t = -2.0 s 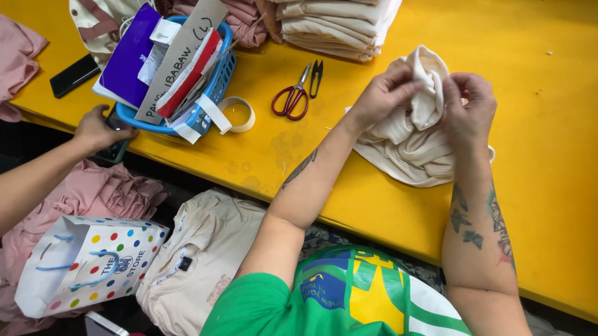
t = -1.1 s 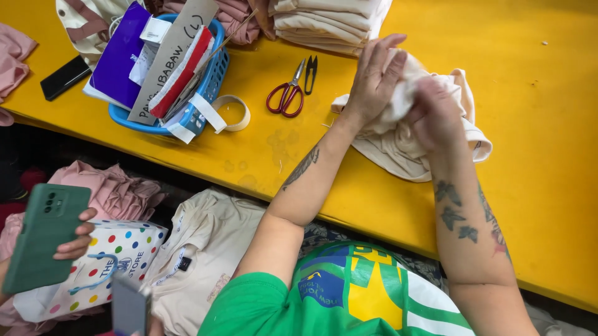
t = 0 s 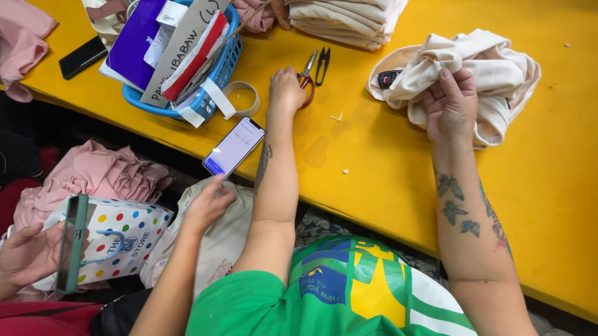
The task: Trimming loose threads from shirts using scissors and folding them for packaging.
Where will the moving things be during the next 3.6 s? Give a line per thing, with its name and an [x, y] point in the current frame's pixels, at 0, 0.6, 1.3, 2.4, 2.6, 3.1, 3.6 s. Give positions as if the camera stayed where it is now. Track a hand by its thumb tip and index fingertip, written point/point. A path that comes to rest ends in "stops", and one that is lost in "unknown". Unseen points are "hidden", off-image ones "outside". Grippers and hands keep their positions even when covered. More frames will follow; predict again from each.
red-handled scissors: [305, 79] [367, 96] [403, 84] [398, 87] [398, 89] [402, 91] [327, 70]
left hand: [299, 88]/[295, 81] [365, 102]/[370, 83] [381, 105]/[392, 80] [376, 111]/[385, 84] [379, 112]/[386, 86] [382, 114]/[388, 90] [329, 80]/[319, 75]

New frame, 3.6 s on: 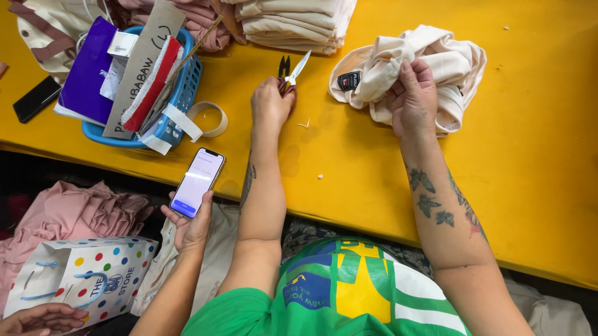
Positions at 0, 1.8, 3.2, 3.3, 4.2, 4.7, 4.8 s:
cream T-shirt: [420, 73] [419, 67] [389, 110] [393, 111] [388, 108] stops
red-handled scissors: [291, 80] [262, 85] stops
left hand: [294, 89]/[284, 86] outside/[305, 7] [351, 71]/[353, 69] [353, 71]/[355, 69] [360, 67]/[364, 66] stops

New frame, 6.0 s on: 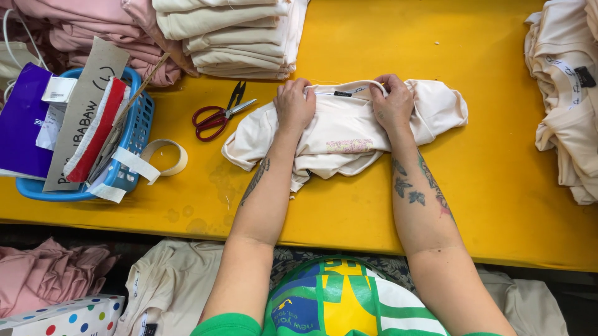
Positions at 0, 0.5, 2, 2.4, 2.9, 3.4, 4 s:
cream T-shirt: [344, 127] [345, 127] [352, 125] [352, 123] [352, 123] [354, 124] [357, 124]
right hand: [372, 84]/[376, 81] [373, 85]/[377, 82] [376, 84]/[379, 82] [377, 84]/[381, 82] [378, 83]/[382, 82] [379, 84]/[383, 82] [390, 83]/[391, 85]

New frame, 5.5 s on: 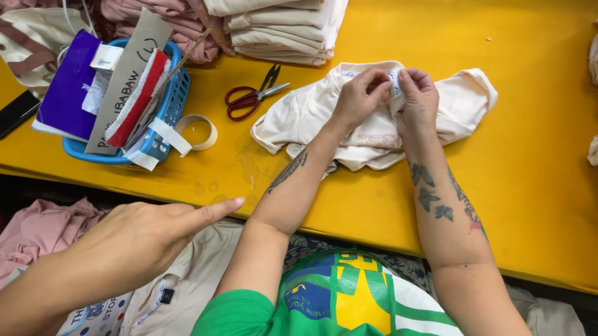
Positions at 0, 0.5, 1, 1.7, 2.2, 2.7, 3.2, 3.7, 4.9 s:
black thread snips: [270, 77] [270, 77] [276, 77] [285, 77] [313, 60] [365, 78] [364, 70] [385, 79] [385, 79]
left hand: [394, 85]/[391, 80] [381, 81]/[382, 83] [235, 29]/[240, 19] [278, 83]/[277, 77] [318, 59]/[315, 44] [387, 80]/[383, 77] [384, 72]/[383, 71] [389, 82]/[390, 73] [387, 80]/[390, 75]
right hand: [401, 70]/[406, 71] [386, 73]/[386, 82] [400, 67]/[398, 76] [383, 77]/[384, 89] [405, 69]/[401, 72] [397, 70]/[393, 73] stops

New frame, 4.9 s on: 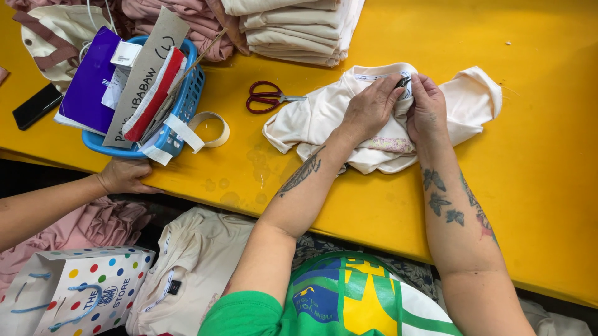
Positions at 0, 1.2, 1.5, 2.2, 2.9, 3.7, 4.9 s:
black thread snips: [401, 83] [390, 82] [383, 84] [388, 80] [398, 84] [396, 82] [374, 65]
left hand: [404, 84]/[406, 79] [392, 84]/[394, 77] [392, 84]/[393, 78] [392, 86]/[391, 82] [402, 86]/[403, 77] [401, 86]/[401, 76] [383, 67]/[388, 61]
right hand: [416, 74]/[411, 74] [409, 74]/[404, 77] [408, 74]/[402, 77] [404, 76]/[399, 79] [415, 74]/[410, 74] stops

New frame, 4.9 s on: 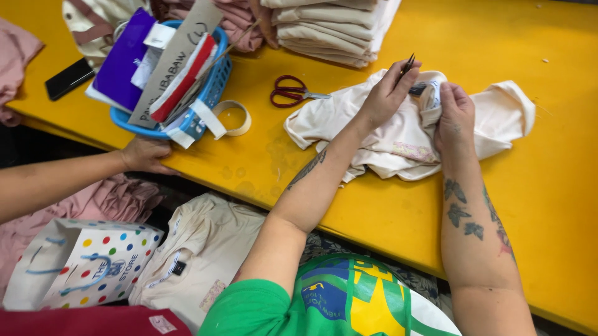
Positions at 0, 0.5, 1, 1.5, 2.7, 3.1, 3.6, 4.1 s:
black thread snips: [406, 69] [337, 57] [342, 58] [353, 55] [412, 96] [407, 87] [416, 92] [404, 83]
left hand: [415, 71]/[420, 66] [351, 41]/[364, 34] [359, 43]/[368, 33] [378, 47]/[381, 37] [436, 96]/[430, 91] [424, 94]/[427, 88] stops
right hand: [444, 82]/[440, 85] [425, 87]/[430, 90] [431, 84]/[429, 85] [437, 81]/[428, 82] [440, 82]/[440, 86] [440, 83]/[438, 87] [435, 81]/[435, 89] [440, 78]/[437, 86]

